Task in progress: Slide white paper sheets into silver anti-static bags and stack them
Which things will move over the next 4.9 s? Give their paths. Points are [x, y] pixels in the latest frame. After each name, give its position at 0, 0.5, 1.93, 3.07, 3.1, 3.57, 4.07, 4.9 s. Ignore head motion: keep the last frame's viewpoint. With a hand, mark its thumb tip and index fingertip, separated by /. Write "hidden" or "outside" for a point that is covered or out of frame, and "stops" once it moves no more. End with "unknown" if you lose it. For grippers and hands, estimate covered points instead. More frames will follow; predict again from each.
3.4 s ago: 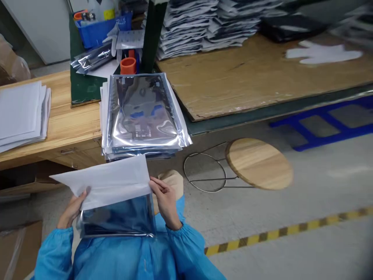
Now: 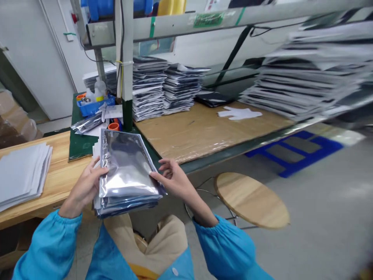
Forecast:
silver anti-static bag: [127, 165] [125, 171] [166, 225] [149, 217] [142, 223] outside outside hidden
white paper sleeve: hidden hidden [126, 156] [99, 197] [93, 200] [106, 244] [121, 248] outside
left hand: [110, 169]/[106, 158] [97, 162]/[97, 162] [114, 188]/[124, 184] [71, 234]/[85, 227] [71, 236]/[82, 229] [81, 258]/[83, 254] [101, 263]/[103, 262] outside
right hand: [152, 171]/[158, 166] [154, 179]/[145, 173] [211, 244]/[206, 218] [148, 270]/[164, 243] outside/[156, 251] [153, 241]/[146, 237] [162, 257]/[160, 253] outside

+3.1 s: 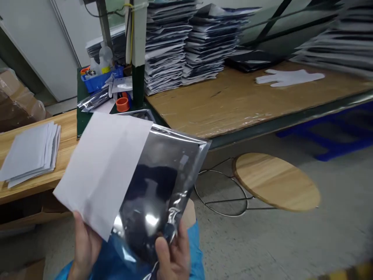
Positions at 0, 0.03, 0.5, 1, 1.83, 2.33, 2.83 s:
silver anti-static bag: [157, 191] [150, 196] [123, 252] [132, 259] hidden hidden hidden
white paper sleeve: [104, 170] [98, 173] [114, 213] [128, 217] [67, 247] [11, 154] [27, 145]
left hand: [80, 204]/[93, 198] [80, 205]/[91, 199] [92, 223]/[94, 220] [110, 227]/[113, 226] [47, 270]/[46, 264] [21, 164]/[23, 156] unknown
right hand: [155, 236]/[172, 215] [151, 247]/[163, 221] [160, 212]/[152, 209] [167, 225]/[165, 221] outside/[127, 251] unknown

